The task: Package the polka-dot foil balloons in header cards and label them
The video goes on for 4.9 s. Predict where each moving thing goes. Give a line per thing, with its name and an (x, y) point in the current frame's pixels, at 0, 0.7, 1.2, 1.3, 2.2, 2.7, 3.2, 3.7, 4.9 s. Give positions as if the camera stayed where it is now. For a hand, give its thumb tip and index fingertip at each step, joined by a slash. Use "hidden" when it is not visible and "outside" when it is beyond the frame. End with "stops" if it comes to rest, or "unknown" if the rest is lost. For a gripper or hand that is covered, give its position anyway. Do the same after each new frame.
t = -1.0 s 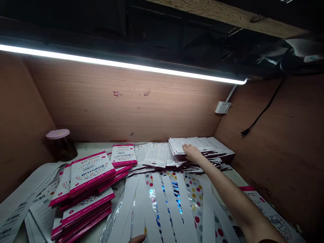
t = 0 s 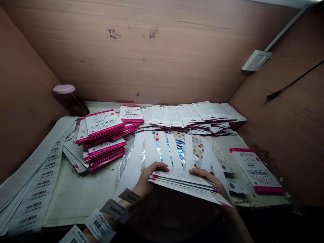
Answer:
stack of pink-and-white birthday header card packs: (186, 185) (192, 170) (188, 170) (188, 169) (211, 156) (179, 160) (177, 161) stops
white paper band with barcode: (189, 154) (189, 154) (189, 154) (189, 154) (189, 154) (189, 154) (184, 189) (181, 187) (180, 188)
left hand: (167, 177)/(167, 168) (171, 174)/(166, 154) (169, 173)/(163, 151) (169, 173)/(168, 157) (183, 159)/(172, 142) (168, 178)/(168, 158) (172, 180)/(174, 169) (174, 178)/(173, 170) (174, 178)/(173, 170)
right hand: (199, 183)/(194, 171) (225, 178)/(224, 176) unknown

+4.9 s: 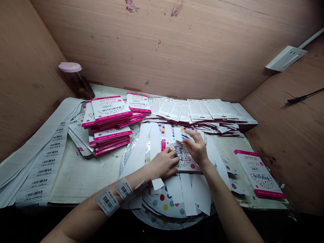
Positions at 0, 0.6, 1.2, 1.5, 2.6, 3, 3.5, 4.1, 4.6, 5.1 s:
white paper band with barcode: (185, 182) (187, 186) (188, 188) (190, 183) (186, 161) (186, 165) (164, 189) (184, 164) (184, 165) (187, 163)
left hand: (178, 172)/(177, 164) (178, 171)/(178, 162) (178, 171)/(178, 162) (179, 172)/(182, 156) (177, 173)/(185, 156) (177, 174)/(181, 159) (179, 173)/(181, 158) (177, 174)/(179, 160) (177, 174)/(179, 161) (184, 153)/(181, 144)
right hand: (184, 142)/(181, 143) (191, 211)/(190, 200) (197, 204)/(195, 207) (199, 191)/(199, 194) (180, 147)/(182, 149) (181, 154)/(181, 151) (172, 192)/(165, 195) (183, 146)/(186, 149) (179, 144)/(185, 140) (189, 170)/(192, 166)

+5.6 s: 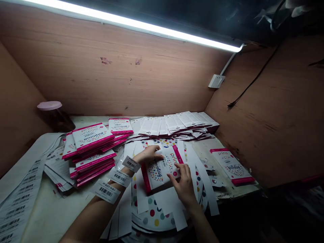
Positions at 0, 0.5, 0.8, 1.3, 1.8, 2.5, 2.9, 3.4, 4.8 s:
stack of pink-and-white birthday header card packs: (163, 169) (161, 172) (160, 173) (160, 174) (158, 175) (159, 175) (159, 175) (162, 176) (165, 176)
white paper band with barcode: (169, 165) (166, 165) (166, 165) (165, 165) (163, 166) (163, 168) (163, 169) (167, 172) (169, 176)
left hand: (164, 158)/(160, 155) (162, 164)/(166, 155) (163, 165)/(167, 156) (163, 166)/(168, 157) (163, 166)/(167, 156) (163, 167)/(167, 158) (163, 167)/(167, 158) (161, 171)/(168, 162) (169, 203)/(167, 175)
right hand: (170, 174)/(173, 167) (168, 164)/(170, 163) (166, 162)/(168, 159) (166, 161)/(167, 162) (167, 162)/(166, 163) (167, 164)/(167, 165) (168, 164)/(168, 164) (175, 175)/(177, 163) (169, 168)/(171, 168)

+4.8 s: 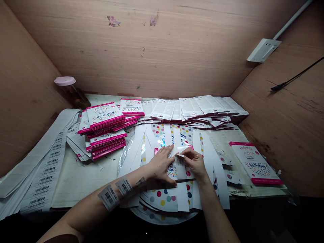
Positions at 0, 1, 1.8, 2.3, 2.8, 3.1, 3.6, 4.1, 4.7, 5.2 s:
stack of pink-and-white birthday header card packs: (175, 164) (175, 165) (177, 167) (183, 165) (228, 161) (254, 159) stops
white paper band with barcode: (180, 165) (179, 165) (178, 164) (183, 157) (226, 158) (253, 158) stops
stack of pink-and-white birthday header card packs: hidden hidden hidden hidden (163, 108) (163, 108) (154, 108) (157, 105) (188, 165) (189, 171)
left hand: (176, 188)/(176, 161) (176, 186)/(176, 149) (175, 187)/(175, 148) (183, 142)/(176, 142) (156, 166)/(157, 157) (157, 180)/(160, 167) unknown
right hand: (180, 155)/(182, 155) (176, 152)/(177, 153) (173, 143)/(182, 139) (200, 176)/(203, 172) unknown

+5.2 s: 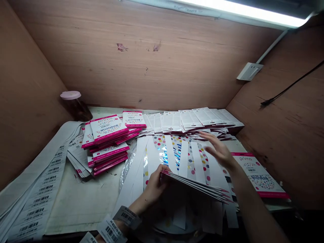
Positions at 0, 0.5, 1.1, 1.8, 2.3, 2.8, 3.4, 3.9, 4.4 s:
stack of pink-and-white birthday header card packs: (196, 186) (196, 189) (194, 200) (190, 181) (187, 170) stops
white paper band with barcode: hidden hidden (184, 160) (184, 160) (184, 160) (179, 196) stops
left hand: (172, 179)/(171, 175) (170, 181)/(171, 177) (169, 186)/(168, 168) (168, 174)/(162, 161) (177, 184)/(181, 171) (179, 181)/(182, 173) (179, 181)/(183, 167) (179, 181)/(180, 161) (179, 182)/(183, 167)
right hand: (205, 149)/(196, 137) (175, 132)/(170, 126) (235, 227)/(211, 187) (203, 180)/(205, 168) (195, 166)/(199, 155) (184, 141)/(186, 142) (189, 168)/(188, 165) (182, 148)/(181, 148) (180, 222)/(176, 214)

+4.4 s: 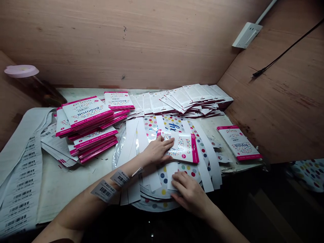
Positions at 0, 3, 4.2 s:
stack of pink-and-white birthday header card packs: (177, 146) (176, 148) (176, 153)
white paper band with barcode: (172, 171) (174, 143) (178, 149)
left hand: (172, 158)/(175, 144) (171, 148)/(173, 130) (178, 145)/(173, 135)
right hand: (174, 190)/(170, 185) (176, 138)/(178, 143) (175, 154)/(178, 153)

